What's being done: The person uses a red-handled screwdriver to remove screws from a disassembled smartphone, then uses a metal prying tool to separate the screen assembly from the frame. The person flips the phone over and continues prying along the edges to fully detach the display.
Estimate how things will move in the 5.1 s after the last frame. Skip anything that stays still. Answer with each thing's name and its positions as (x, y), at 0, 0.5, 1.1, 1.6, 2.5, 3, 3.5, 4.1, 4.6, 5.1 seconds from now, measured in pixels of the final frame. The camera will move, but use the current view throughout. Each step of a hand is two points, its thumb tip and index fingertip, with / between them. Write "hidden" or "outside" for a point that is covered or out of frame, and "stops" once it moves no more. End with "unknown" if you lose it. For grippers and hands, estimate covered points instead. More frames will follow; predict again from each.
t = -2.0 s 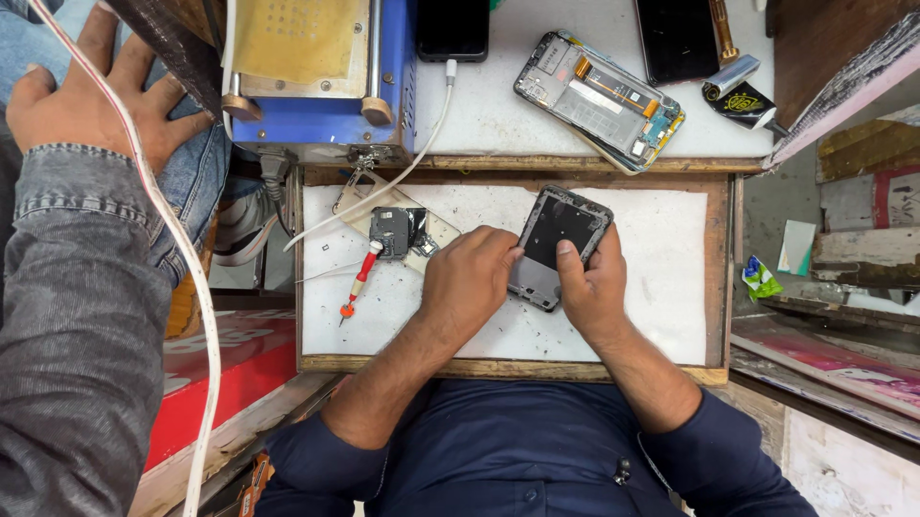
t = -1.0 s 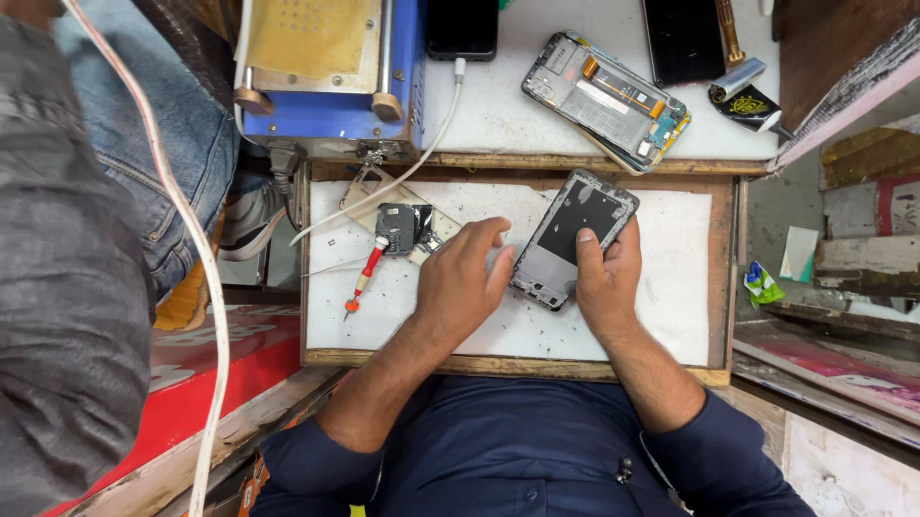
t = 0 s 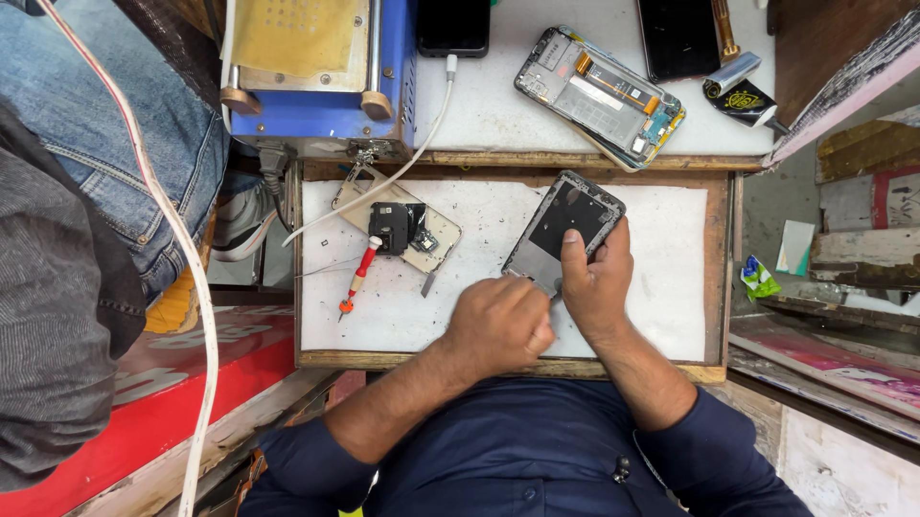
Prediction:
left hand: (543, 312)/(534, 308) (513, 263)/(509, 255) (510, 267)/(503, 262) (519, 286)/(510, 289) (513, 261)/(508, 254) (533, 293)/(521, 296) (513, 250)/(507, 248) (511, 247)/(499, 251) (514, 249)/(520, 233) (525, 238)/(522, 235)

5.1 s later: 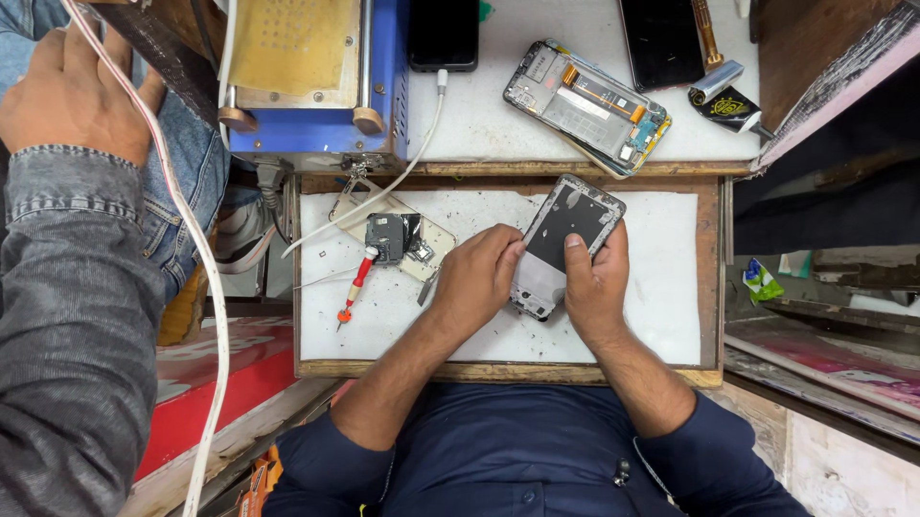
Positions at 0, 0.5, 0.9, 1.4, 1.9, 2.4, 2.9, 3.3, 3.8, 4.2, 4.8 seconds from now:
grey phone frame with black centre panel: (563, 246) (567, 243) (558, 245) (573, 241) (568, 242) (581, 240) (576, 243) (593, 231) (587, 240) (587, 236) (600, 229)
thin metal prying tool: (503, 256) (503, 258) hidden hidden hidden hidden hidden hidden (509, 263) (501, 291) (488, 336)
left hand: (521, 245)/(518, 242) (512, 263)/(510, 244) (513, 263)/(508, 255) (506, 278)/(494, 283) (510, 262)/(511, 256) (512, 278)/(497, 274) (510, 266)/(512, 263) (530, 300)/(520, 304) (521, 264)/(514, 249) (513, 260)/(513, 257) (501, 319)/(492, 320)
right hand: (573, 238)/(581, 210) (576, 238)/(589, 210) (560, 246)/(576, 223) (584, 238)/(599, 207) (570, 243)/(588, 220) (594, 236)/(610, 206) (579, 241)/(600, 212) (606, 227)/(623, 203) (597, 236)/(617, 206) (594, 236)/(613, 209) (616, 225)/(632, 199)

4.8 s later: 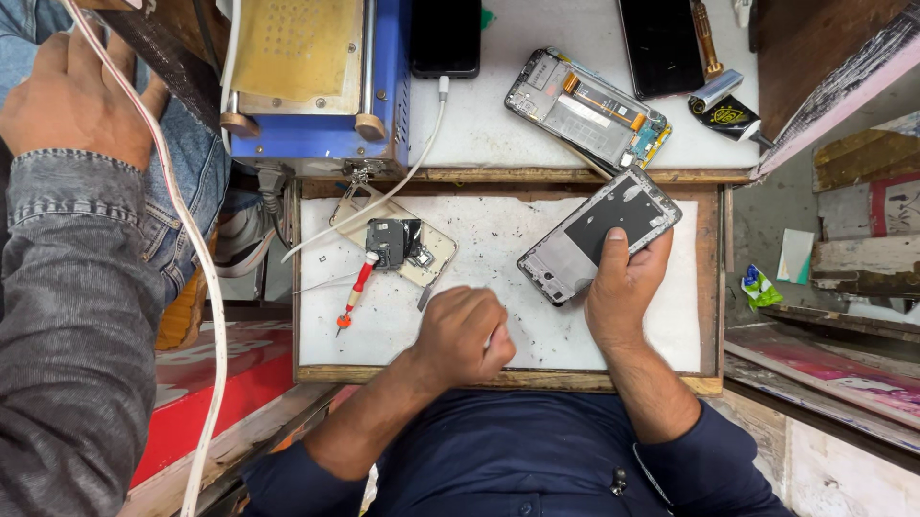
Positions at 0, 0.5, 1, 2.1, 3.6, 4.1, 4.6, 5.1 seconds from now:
grey phone frame with black centre panel: (599, 236) (592, 243) (593, 241) (595, 244) (583, 250) (557, 251) (582, 245) (555, 273)
thin metal prying tool: (487, 342) (514, 261) hidden (511, 263) hidden hidden hidden hidden
left hand: (501, 325)/(492, 326) (518, 266)/(513, 260) (517, 269)/(512, 268) (514, 267)/(516, 255) (515, 260)/(511, 254) (501, 254)/(491, 248) (496, 247)/(492, 240) (501, 245)/(502, 238)
right hand: (616, 231)/(632, 205) (602, 242)/(622, 214) (600, 242)/(619, 217) (605, 245)/(627, 219) (581, 258)/(607, 237) (536, 259)/(541, 247) (560, 253)/(567, 238) (535, 265)/(542, 242)

